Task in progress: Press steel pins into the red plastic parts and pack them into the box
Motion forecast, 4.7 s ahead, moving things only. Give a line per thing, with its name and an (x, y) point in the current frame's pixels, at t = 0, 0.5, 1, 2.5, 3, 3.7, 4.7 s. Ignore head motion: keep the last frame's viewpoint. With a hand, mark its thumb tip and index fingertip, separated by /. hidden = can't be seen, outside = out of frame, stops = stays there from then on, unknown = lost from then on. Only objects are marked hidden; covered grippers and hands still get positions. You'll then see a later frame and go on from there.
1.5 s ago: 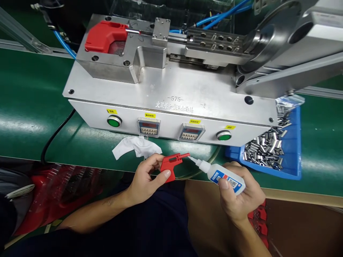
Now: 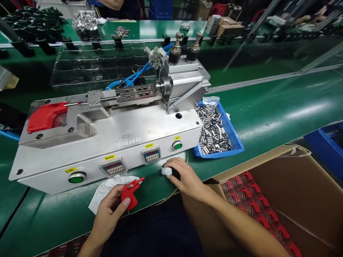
red plastic part: (46, 116) (46, 116) (46, 116) outside (119, 125) stops
red plastic part: (130, 193) (131, 194) (130, 193) (135, 182) (71, 170) (59, 99) (47, 109)
left hand: (130, 193)/(130, 188) (129, 194)/(132, 188) (126, 196)/(130, 189) (127, 195)/(136, 179) (50, 183)/(66, 155) (33, 102)/(51, 106) (64, 174)/(77, 169)
right hand: (169, 173)/(163, 170) (202, 137)/(200, 138) (212, 131)/(213, 125) (14, 69)/(13, 76) (125, 121)/(123, 117) (124, 121)/(122, 118) (172, 140)/(170, 138)

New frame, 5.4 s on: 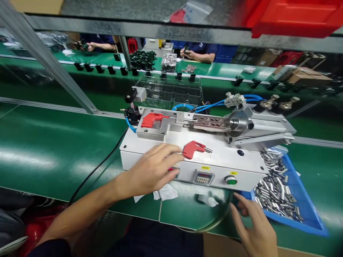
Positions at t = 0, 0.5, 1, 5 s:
red plastic part: (193, 148) (195, 150) (197, 158) (61, 140)
left hand: (178, 166)/(183, 161) (186, 159)/(198, 157) (192, 168)/(196, 157) unknown
right hand: (233, 204)/(232, 192) (221, 200)/(219, 198) (224, 203)/(220, 199) outside

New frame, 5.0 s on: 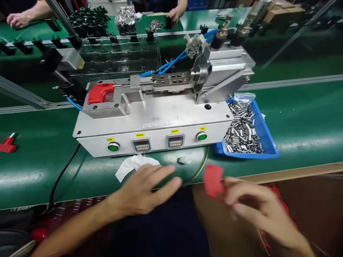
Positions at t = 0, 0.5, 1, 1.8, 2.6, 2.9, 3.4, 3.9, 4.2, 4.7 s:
red plastic part: (214, 181) (144, 176) (154, 168) (166, 172) (165, 172) (165, 172) (165, 172) (165, 172) (155, 178) (154, 177)
white glue bottle: (184, 161) (184, 161) (188, 161) (206, 165) (205, 164) (204, 164) (202, 164) (199, 159) (189, 164) (186, 157)
right hand: (236, 198)/(232, 201) (189, 161)/(191, 150) (187, 163)/(186, 158) (197, 164)/(198, 163) (197, 163)/(196, 160) (196, 164)/(196, 160) (196, 165)/(195, 161) (196, 164)/(195, 156) (191, 167)/(186, 162) (230, 145)/(223, 143)

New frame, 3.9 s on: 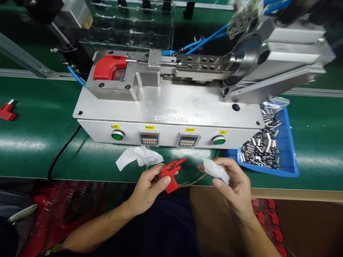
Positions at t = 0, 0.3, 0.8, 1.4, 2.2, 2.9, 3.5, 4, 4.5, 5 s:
red plastic part: (108, 66) (108, 66) (108, 66) (108, 66) (108, 66) (110, 61) (155, 83) (180, 101) stops
red plastic part: (171, 175) (157, 175) (156, 175) (157, 174) (155, 170) (156, 172) (157, 172) (90, 98) (111, 54) (115, 57)
white glue bottle: (217, 171) (199, 170) (196, 161) stops
steel pin: hidden hidden hidden (300, 129) (133, 50) hidden hidden hidden hidden hidden
left hand: (170, 174)/(176, 174) (157, 172)/(158, 166) (157, 174)/(160, 173) (157, 174)/(161, 176) (151, 175)/(155, 172) (152, 174)/(155, 173) (153, 176)/(164, 161) (88, 103)/(98, 84) (98, 48)/(110, 54) (102, 53)/(111, 56)
right hand: (211, 175)/(209, 164) (199, 172)/(195, 166) (253, 159)/(244, 155) (294, 131)/(300, 133) (136, 44)/(132, 53) (121, 47)/(117, 51) (161, 65)/(159, 71) (205, 115)/(198, 109) (235, 166)/(229, 163) (225, 151)/(230, 135)

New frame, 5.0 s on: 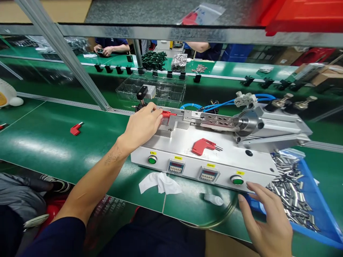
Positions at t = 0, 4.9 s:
right hand: (240, 194)/(242, 179) outside

